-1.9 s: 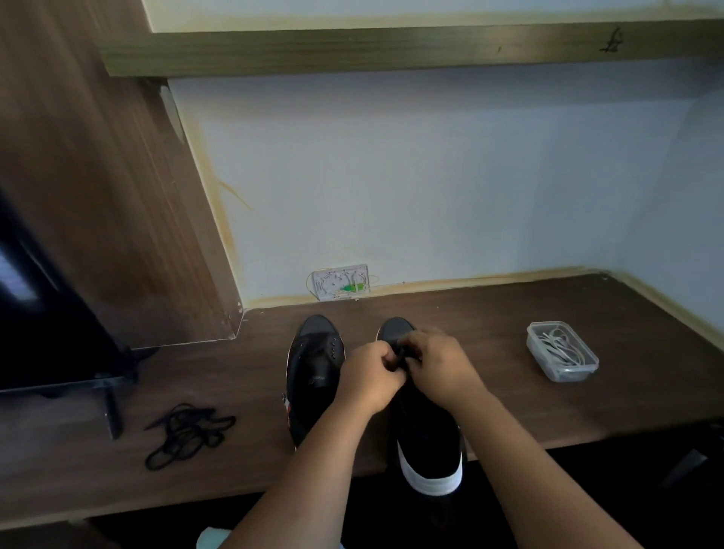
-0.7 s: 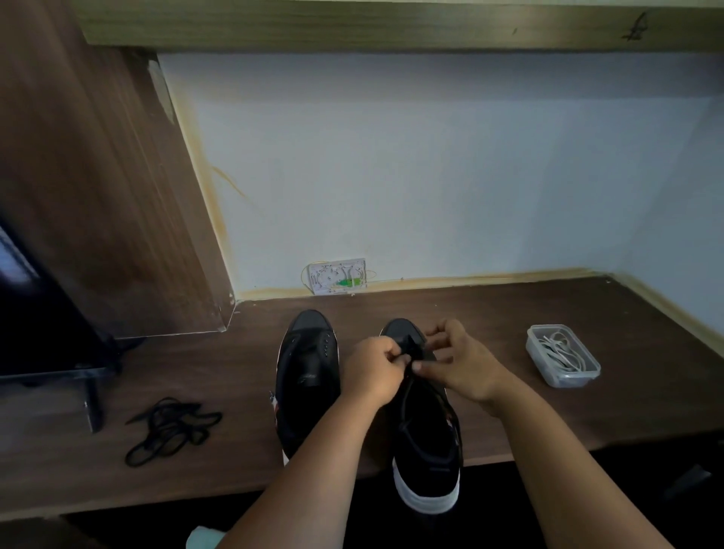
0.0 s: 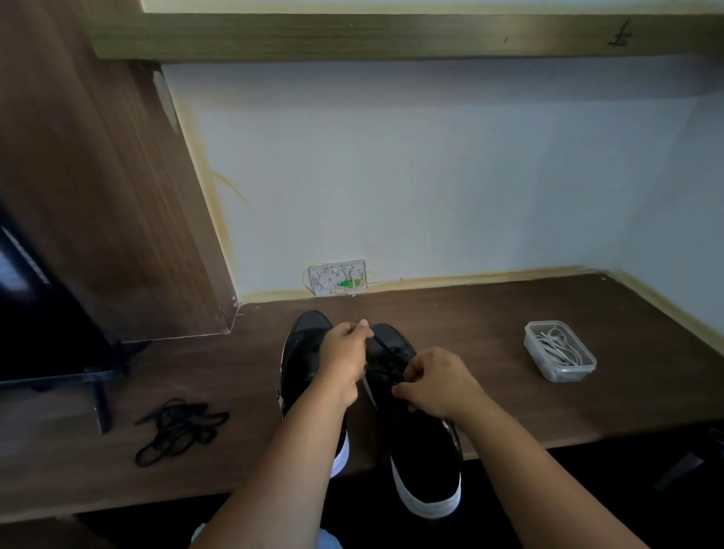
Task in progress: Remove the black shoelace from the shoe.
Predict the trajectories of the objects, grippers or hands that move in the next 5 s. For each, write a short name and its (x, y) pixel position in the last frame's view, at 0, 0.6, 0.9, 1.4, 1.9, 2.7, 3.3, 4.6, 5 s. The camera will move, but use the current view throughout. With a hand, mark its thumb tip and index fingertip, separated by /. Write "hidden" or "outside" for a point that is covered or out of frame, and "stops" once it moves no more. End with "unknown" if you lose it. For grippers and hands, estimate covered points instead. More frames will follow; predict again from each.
black sneaker with white sole: (415, 423) (416, 421) (423, 401) (427, 405) (423, 403) (424, 402) (422, 404) (415, 408) (416, 409)
black shoelace: (388, 357) (394, 365) (387, 337) (404, 353) (333, 368) (412, 356) (409, 358) (423, 346) (424, 346)
left hand: (363, 320)/(371, 335) (391, 364)/(390, 358) (329, 310)/(338, 307) (406, 355)/(405, 346) (256, 286)/(271, 288) (405, 364)/(389, 350) (404, 357)/(406, 336) (414, 359)/(409, 370) (416, 364)/(415, 370)
right hand: (395, 385)/(407, 394) (398, 385)/(403, 388) (423, 357)/(423, 365) (412, 364)/(413, 366) (414, 365)/(418, 373) (435, 362)/(433, 351) (411, 363)/(426, 376) (428, 357)/(432, 333) (423, 342)/(437, 332)

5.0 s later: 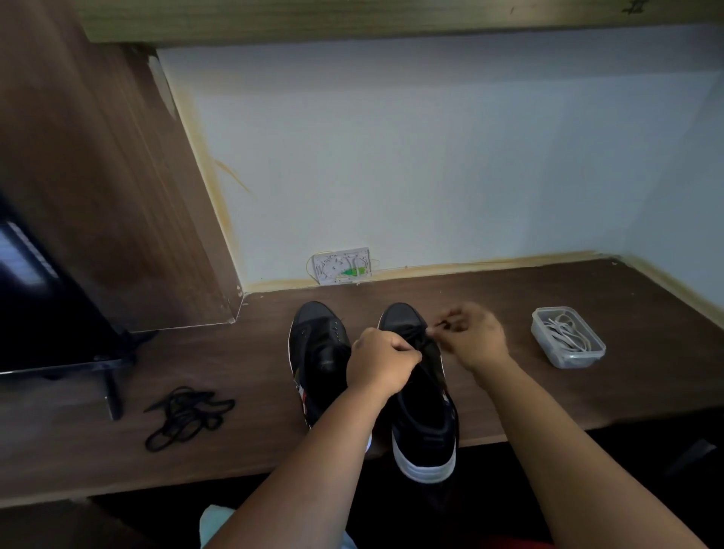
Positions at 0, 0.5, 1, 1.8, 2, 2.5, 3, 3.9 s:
black shoelace: (428, 333) (446, 332) (461, 334) (436, 344) (431, 338) (440, 341) (436, 347) (357, 308)
left hand: (420, 351)/(419, 357) (425, 348)/(423, 355) (422, 352)/(422, 365) (427, 353)/(425, 364) (427, 360)/(432, 364) (391, 340)/(382, 327) (397, 347)/(398, 329) (299, 257)/(293, 258)
right hand: (427, 329)/(442, 319) (427, 353)/(439, 360) (466, 305)/(476, 319) (427, 344)/(441, 360) (423, 335)/(435, 343) (417, 332)/(435, 328) (448, 349)/(439, 344) (447, 351)/(440, 346)

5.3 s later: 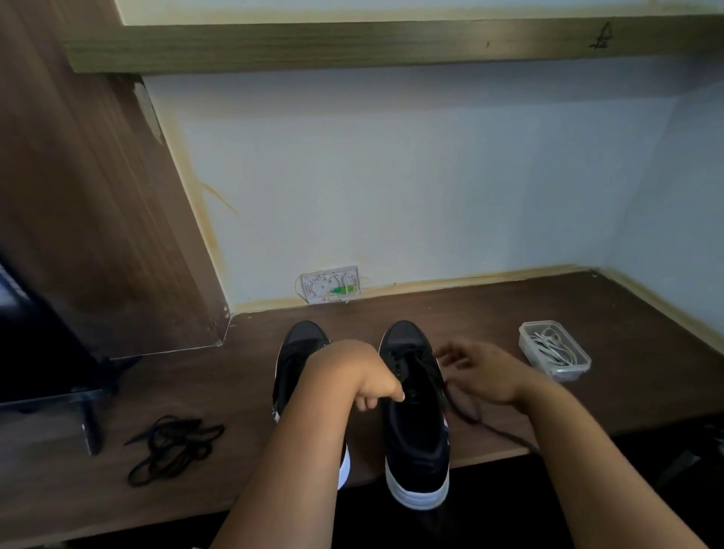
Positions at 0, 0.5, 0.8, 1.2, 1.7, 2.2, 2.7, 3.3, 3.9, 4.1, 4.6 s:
black sneaker with white sole: (413, 414) (415, 415) (428, 413) (422, 419) stops
black shoelace: (437, 376) (419, 366) (424, 365) (419, 366) (420, 360) (431, 350) (405, 359) (405, 357) (452, 380) (406, 356) (480, 398)
left hand: (400, 392)/(368, 403) (396, 369)/(387, 371) (397, 351)/(381, 348) (407, 376)/(392, 376) (386, 372)/(382, 371) (392, 368)/(382, 361) (393, 362)/(389, 363) (395, 360)/(380, 346) (395, 356)/(383, 363) (393, 358)/(383, 380) (396, 362)/(386, 370)
right hand: (456, 373)/(435, 360) (425, 364)/(424, 349) (438, 359)/(436, 357) (430, 364)/(424, 362) (432, 369)/(414, 352) (442, 347)/(443, 342) (409, 351)/(408, 353) (402, 357)/(398, 343) (440, 338)/(449, 337) (408, 358)/(402, 349) (512, 312)/(513, 315)

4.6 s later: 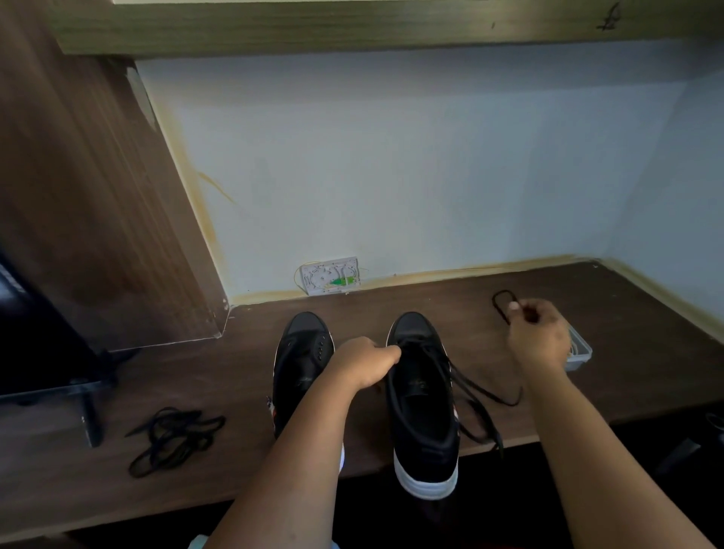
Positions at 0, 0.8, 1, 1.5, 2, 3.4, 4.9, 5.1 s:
black shoelace: (481, 388) (413, 352) (417, 350) (391, 339) (413, 347) (340, 331) (397, 347) (394, 344)
left hand: (397, 353)/(387, 361) (382, 345)/(393, 335) (404, 372)/(406, 360) (386, 340)/(382, 328) (408, 343)/(406, 336) (272, 284)/(280, 299) (389, 342)/(387, 339) (378, 334)/(380, 341)
right hand: (514, 303)/(514, 305) (427, 348)/(431, 365) (427, 349)/(426, 361) (428, 340)/(427, 352) (427, 342)/(425, 355) (430, 342)/(425, 352) (418, 347)/(409, 339) (435, 344)/(423, 344)

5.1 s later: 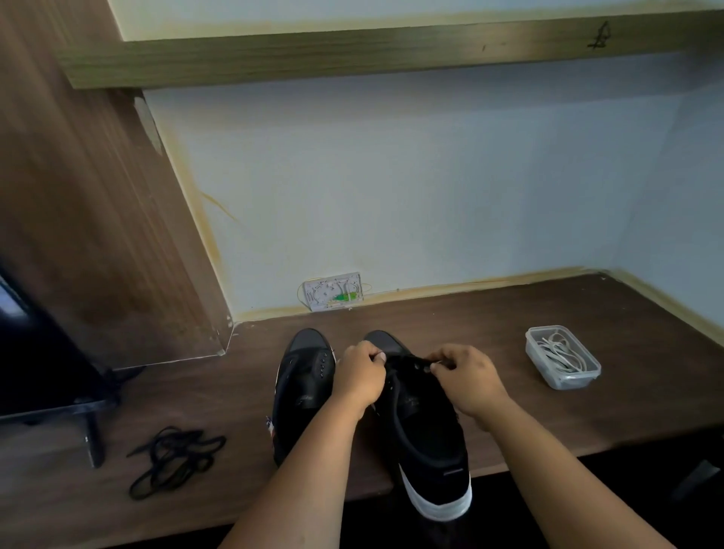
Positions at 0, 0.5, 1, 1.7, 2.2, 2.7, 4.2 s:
black shoelace: (396, 361) (420, 362) (412, 366) (421, 363) (405, 362) (413, 351) (367, 314)
left hand: (379, 351)/(382, 357) (381, 379)/(380, 378) (386, 390)/(393, 369) (419, 400)/(413, 395) (407, 371)/(399, 367) (384, 335)/(394, 343) (341, 281)/(353, 286)
right hand: (437, 361)/(425, 361) (450, 365)/(433, 354) (445, 370)/(429, 330) (417, 366)/(408, 349) (416, 354)/(413, 356) (429, 348)/(429, 350) (393, 377)/(396, 350)

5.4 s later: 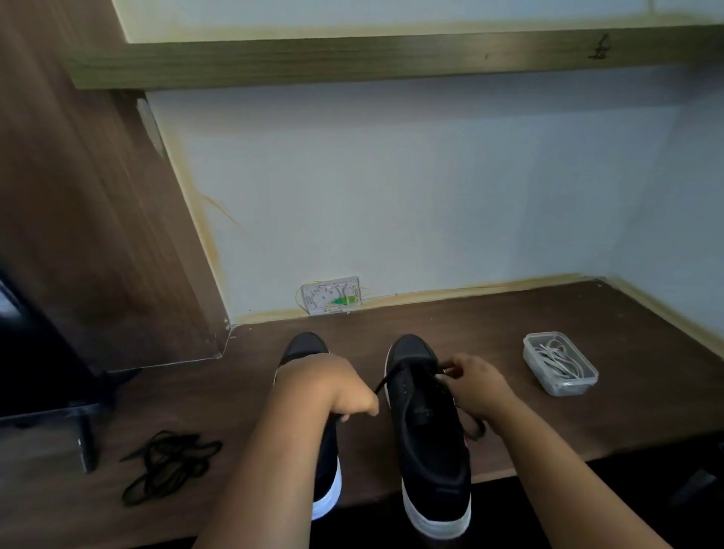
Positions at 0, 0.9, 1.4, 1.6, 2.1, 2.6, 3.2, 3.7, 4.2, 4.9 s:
black sneaker with white sole: (428, 436) (434, 438) (434, 438) (437, 438) (437, 438) (436, 439) (434, 437) (436, 438) (434, 434) (433, 450)
black shoelace: (416, 366) (475, 354) (487, 388) (468, 397) (488, 413) (483, 430) (475, 420) (490, 436) (477, 426) (466, 428)
left hand: (371, 410)/(341, 417) (426, 358)/(422, 366) (424, 367)/(427, 368) (423, 359)/(428, 364) (422, 363)/(424, 357) (424, 378)/(428, 367) (384, 314)/(396, 353) (433, 357)/(434, 349) (390, 322)/(396, 319) (421, 340)/(420, 363)
right hand: (438, 375)/(438, 368) (539, 300)/(513, 316) (492, 325)/(483, 345) (466, 379)/(449, 366) (526, 382)/(512, 387) (450, 365)/(451, 381) (444, 325)/(472, 373) (433, 383)/(445, 394) (444, 393)/(442, 397) (435, 365)/(428, 372)

